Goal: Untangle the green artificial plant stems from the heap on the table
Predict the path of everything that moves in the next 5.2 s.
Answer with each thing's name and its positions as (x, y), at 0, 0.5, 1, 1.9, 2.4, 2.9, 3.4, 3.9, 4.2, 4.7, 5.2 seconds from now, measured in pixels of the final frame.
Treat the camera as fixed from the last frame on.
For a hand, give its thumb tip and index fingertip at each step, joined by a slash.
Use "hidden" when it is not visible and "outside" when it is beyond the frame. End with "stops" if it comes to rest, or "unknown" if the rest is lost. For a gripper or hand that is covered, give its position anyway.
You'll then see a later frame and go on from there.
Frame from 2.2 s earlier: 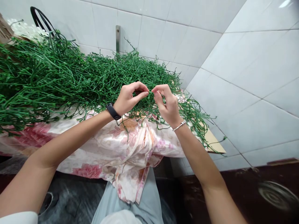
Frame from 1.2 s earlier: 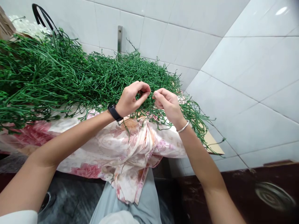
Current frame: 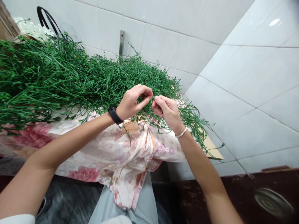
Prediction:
green branched plastic stem: (153, 98) (155, 102) (157, 95) (154, 98) (150, 100) (152, 102) (151, 98) (152, 100) (155, 105) (151, 95) (154, 98)
left hand: (150, 97)/(151, 98) (153, 101)/(154, 103) (145, 89)/(147, 91) (154, 99)/(151, 96) (152, 105)/(151, 98) (152, 104)/(154, 100) (151, 101)/(152, 92) (152, 103)/(155, 93) (151, 105)/(157, 103) (149, 94)/(149, 89) (155, 102)/(153, 91)
right hand: (157, 97)/(154, 106) (157, 101)/(167, 107) (167, 101)/(176, 108) (147, 105)/(150, 99) (152, 101)/(151, 102) (153, 101)/(153, 107) (152, 102)/(153, 100) (155, 99)/(153, 104) (156, 106)/(164, 112) (159, 111)/(161, 109) (154, 100)/(154, 99)

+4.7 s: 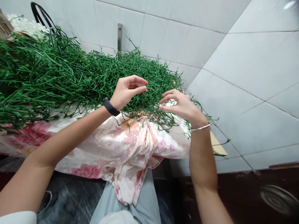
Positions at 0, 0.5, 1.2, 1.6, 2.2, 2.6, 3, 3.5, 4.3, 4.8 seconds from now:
green branched plastic stem: (149, 90) (152, 93) (149, 92) (151, 92) (155, 98) (157, 102) (156, 96) (151, 98) (150, 94) (151, 94)
left hand: (148, 89)/(148, 84) (153, 97)/(152, 85) (148, 93)/(147, 84) (149, 94)/(147, 85) (152, 98)/(152, 92) (151, 98)/(155, 101) (152, 97)/(154, 93) (152, 98)/(151, 99) (149, 95)/(148, 97) (147, 92)/(147, 93)
right hand: (159, 106)/(161, 105) (152, 95)/(153, 95) (152, 95)/(152, 93) (153, 92)/(156, 101) (158, 100)/(170, 103) (160, 102)/(173, 104) (160, 97)/(159, 104) (153, 97)/(153, 104) (151, 97)/(153, 97) (153, 94)/(152, 102)

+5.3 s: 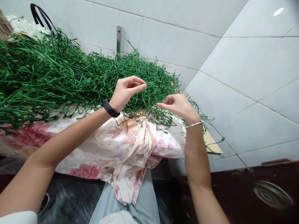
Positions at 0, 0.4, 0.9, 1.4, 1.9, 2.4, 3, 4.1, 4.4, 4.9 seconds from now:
green branched plastic stem: (149, 90) (152, 93) (148, 95) (148, 98) (147, 100) (150, 96) (146, 96) (150, 96) (146, 98) (149, 101)
left hand: (147, 87)/(146, 86) (152, 94)/(150, 93) (151, 99)/(148, 92) (149, 103)/(147, 97) (147, 103)/(146, 100) (151, 99)/(148, 97) (147, 95)/(146, 96) (149, 98)/(148, 96) (147, 95)/(146, 95) (149, 103)/(147, 101)
right hand: (158, 105)/(167, 108) (148, 100)/(148, 99) (151, 97)/(150, 96) (150, 99)/(151, 99) (149, 102)/(150, 103) (151, 99)/(152, 99) (150, 99)/(147, 97) (152, 99)/(152, 95) (147, 102)/(147, 99) (149, 101)/(152, 104)

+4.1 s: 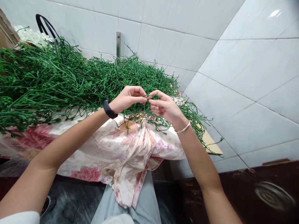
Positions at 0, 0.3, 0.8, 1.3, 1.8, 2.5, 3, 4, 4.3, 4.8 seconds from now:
left hand: (147, 100)/(146, 98) (145, 97)/(144, 97) (147, 104)/(145, 102) (148, 99)/(147, 96) (142, 87)/(138, 85) (146, 92)/(141, 95) (148, 93)/(143, 96) (149, 94)/(142, 99) (147, 97)/(144, 100) (146, 94)/(141, 100)
right hand: (150, 100)/(150, 97) (145, 104)/(145, 101) (147, 103)/(151, 106) (149, 99)/(149, 104) (156, 103)/(158, 108) (146, 103)/(147, 95) (148, 101)/(144, 96) (147, 101)/(146, 102) (147, 101)/(149, 107) (144, 103)/(144, 98)

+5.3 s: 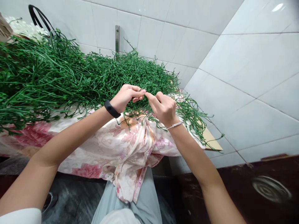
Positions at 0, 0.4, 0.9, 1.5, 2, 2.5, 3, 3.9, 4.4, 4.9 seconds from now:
green branched plastic stem: (145, 93) (145, 93) (145, 84) (151, 85) (159, 84) (170, 80) outside (203, 91) hidden hidden
left hand: (149, 92)/(141, 99) (149, 90)/(142, 97) (133, 70)/(129, 72) (146, 85)/(141, 85) (145, 94)/(148, 75) (149, 97)/(145, 93) (148, 100)/(145, 100) (152, 115)/(149, 115) (156, 116)/(150, 114) (155, 113)/(154, 112)
right hand: (151, 99)/(144, 94) (148, 98)/(146, 96) (161, 93)/(160, 97) (159, 92)/(157, 84) (175, 83)/(172, 81) (197, 79)/(193, 75) unknown

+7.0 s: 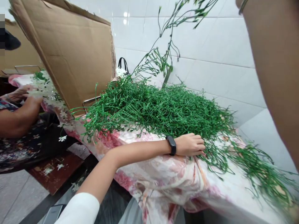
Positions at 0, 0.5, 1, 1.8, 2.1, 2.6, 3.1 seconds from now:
tangled bunch of green plastic stems: hidden hidden (240, 71) (228, 159) (245, 181) (285, 199) (277, 99)
left hand: (207, 153)/(198, 149) (206, 153)/(198, 149) (221, 154)/(217, 135) (201, 111)/(213, 118) (176, 98)/(184, 99) (203, 119)/(205, 120) unknown

